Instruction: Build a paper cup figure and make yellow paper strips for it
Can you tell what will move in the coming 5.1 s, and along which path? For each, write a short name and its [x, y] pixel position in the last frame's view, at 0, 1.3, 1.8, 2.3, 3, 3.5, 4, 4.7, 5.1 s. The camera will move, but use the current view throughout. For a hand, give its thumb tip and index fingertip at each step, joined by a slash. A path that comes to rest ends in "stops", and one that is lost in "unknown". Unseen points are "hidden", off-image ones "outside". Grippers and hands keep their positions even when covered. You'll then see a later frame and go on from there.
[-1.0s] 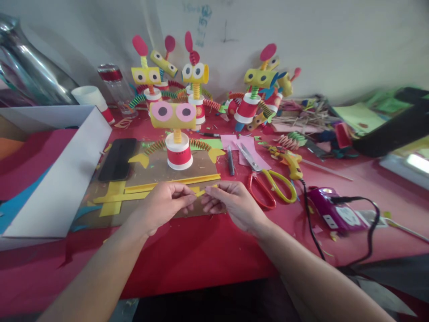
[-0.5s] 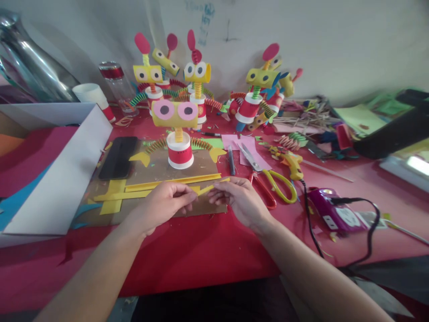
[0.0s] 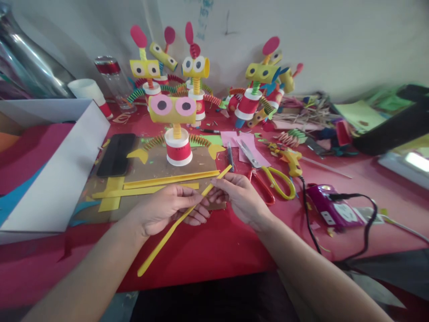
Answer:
folded yellow paper strip: [188, 213] [204, 201] [208, 195] [212, 186] [225, 174] [212, 184] [213, 184] [231, 179] [226, 178]
left hand: [205, 194]/[207, 202] [213, 199]/[211, 202] [213, 198]/[213, 202] [214, 195]/[217, 198] [197, 207]/[215, 189] [207, 197]/[206, 201] [208, 203]/[202, 202] [193, 194]/[203, 192] [188, 181]/[190, 179]
right hand: [211, 178]/[211, 188] [213, 181]/[218, 189] [207, 189]/[210, 195] [209, 183]/[212, 192] [217, 178]/[219, 186] [205, 187]/[207, 197] [202, 191]/[204, 199] [204, 188]/[203, 187] [207, 178]/[210, 182]

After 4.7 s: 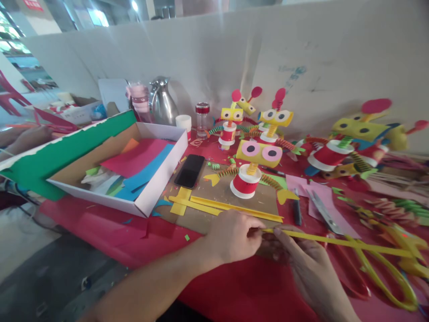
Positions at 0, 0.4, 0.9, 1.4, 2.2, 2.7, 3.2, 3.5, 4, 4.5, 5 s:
folded yellow paper strip: [312, 237] [308, 234] [311, 235] [315, 236] [319, 241] [319, 243] [312, 240] [304, 237] [317, 240] [332, 245] [326, 236]
left hand: [259, 233]/[268, 235] [259, 218]/[260, 217] [269, 218]/[264, 216] [272, 223]/[266, 217] [272, 220]/[268, 227] [274, 231]/[271, 236] [266, 229]/[271, 228] [265, 232]/[282, 238] [265, 230]/[267, 226] [259, 222]/[263, 224] [264, 237]/[263, 232]
right hand: [273, 232]/[268, 230] [285, 225]/[281, 228] [288, 222]/[282, 231] [292, 223]/[287, 233] [283, 231]/[275, 235] [277, 236]/[270, 239] [282, 234]/[270, 236] [287, 238]/[276, 238] [289, 232]/[280, 238] [294, 231]/[284, 235] [293, 230]/[285, 232]

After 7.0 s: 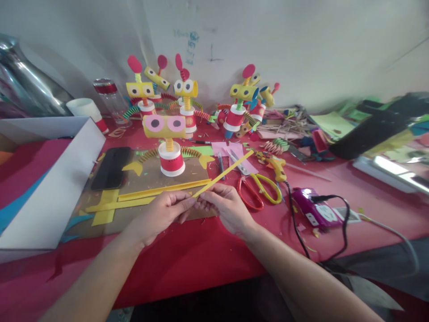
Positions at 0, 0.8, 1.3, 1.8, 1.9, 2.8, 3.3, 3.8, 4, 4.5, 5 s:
folded yellow paper strip: [201, 191] [198, 190] [196, 193] [196, 190] [197, 191] [192, 189] [218, 178] [217, 177] [216, 178] [195, 197] [208, 184]
left hand: [199, 198]/[197, 211] [196, 193]/[197, 205] [195, 196]/[200, 198] [193, 193]/[195, 199] [193, 193]/[194, 201] [191, 190]/[193, 198] [182, 194]/[182, 206] [174, 198]/[182, 194] [176, 192]/[184, 190] [191, 202]/[190, 211] [187, 198]/[188, 192]
right hand: [200, 192]/[198, 198] [204, 188]/[204, 199] [203, 191]/[200, 198] [207, 182]/[209, 191] [209, 182]/[211, 190] [233, 164]/[222, 167] [214, 176]/[215, 184] [215, 175]/[216, 181] [213, 177]/[214, 183] [196, 189]/[198, 200] [204, 184]/[202, 183]

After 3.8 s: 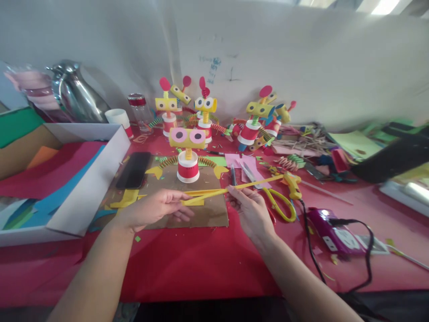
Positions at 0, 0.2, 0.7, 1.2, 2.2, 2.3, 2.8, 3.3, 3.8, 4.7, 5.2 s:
folded yellow paper strip: [232, 188] [231, 188] [210, 204] [223, 193] [237, 203] [237, 203] [224, 191] [217, 240] [185, 242] [182, 217] [192, 216]
left hand: [191, 203]/[197, 200] [193, 198]/[199, 196] [206, 208]/[204, 218] [202, 204]/[203, 199] [207, 200]/[206, 199] [207, 199]/[206, 194] [198, 190]/[198, 184] [186, 214]/[188, 211] [180, 231]/[174, 225] [155, 220]/[158, 220] [188, 215]/[192, 219]
right hand: [230, 186]/[230, 191] [228, 187]/[228, 193] [212, 197]/[212, 207] [219, 193]/[216, 192] [213, 203]/[214, 198] [215, 200]/[215, 198] [222, 193]/[219, 191] [208, 234]/[201, 227] [207, 256]/[204, 253] [219, 210]/[216, 210] [218, 206]/[215, 209]

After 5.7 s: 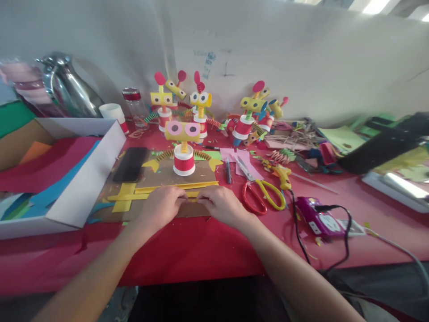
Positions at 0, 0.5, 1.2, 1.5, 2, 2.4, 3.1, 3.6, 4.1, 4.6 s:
folded yellow paper strip: [192, 199] [196, 204] [203, 209] [185, 214] [181, 207] [180, 210] [189, 215] stops
yellow hot glue gun: [283, 175] [283, 175] [283, 175] [283, 175] [284, 171] [307, 165] [235, 220] [231, 213] [242, 205] [241, 206]
left hand: [185, 199]/[189, 204] [183, 214]/[186, 213] [153, 198]/[141, 185] [180, 211]/[186, 208] [177, 207]/[180, 208] [176, 209]/[181, 209] [181, 220]/[187, 217] [178, 220]/[191, 213] stops
right hand: [201, 201]/[196, 205] [215, 198]/[214, 206] [205, 204]/[198, 205] [202, 209]/[198, 214] [277, 177]/[282, 173] [287, 173]/[288, 171] [233, 233]/[235, 235] [231, 224]/[230, 220] [240, 216]/[241, 213] [238, 217]/[239, 212]

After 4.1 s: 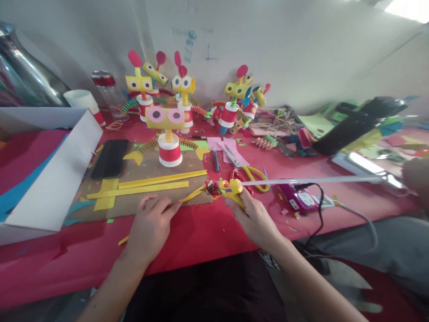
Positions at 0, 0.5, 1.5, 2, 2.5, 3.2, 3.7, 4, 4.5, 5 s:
folded yellow paper strip: [180, 203] [181, 203] [179, 204] [178, 205] [179, 203] [176, 205] [179, 193] [182, 175] [181, 177] [182, 179]
yellow hot glue gun: [230, 189] [229, 190] [231, 184] [251, 172] [273, 156] [268, 166] stops
left hand: [165, 210]/[183, 203] [166, 210]/[183, 202] [166, 210]/[182, 203] [165, 210]/[182, 202] [170, 209]/[183, 201] [172, 207]/[179, 201] [178, 192]/[183, 192] [184, 176]/[186, 182] [183, 179]/[186, 182] [180, 179]/[184, 185]
right hand: [229, 200]/[230, 197] [227, 201]/[227, 197] [230, 196]/[233, 196] [247, 180]/[248, 182] [268, 155]/[271, 153] [185, 200]/[184, 195] [186, 195]/[183, 187] [187, 177]/[186, 175] [187, 176]/[188, 178] [187, 178]/[186, 179]

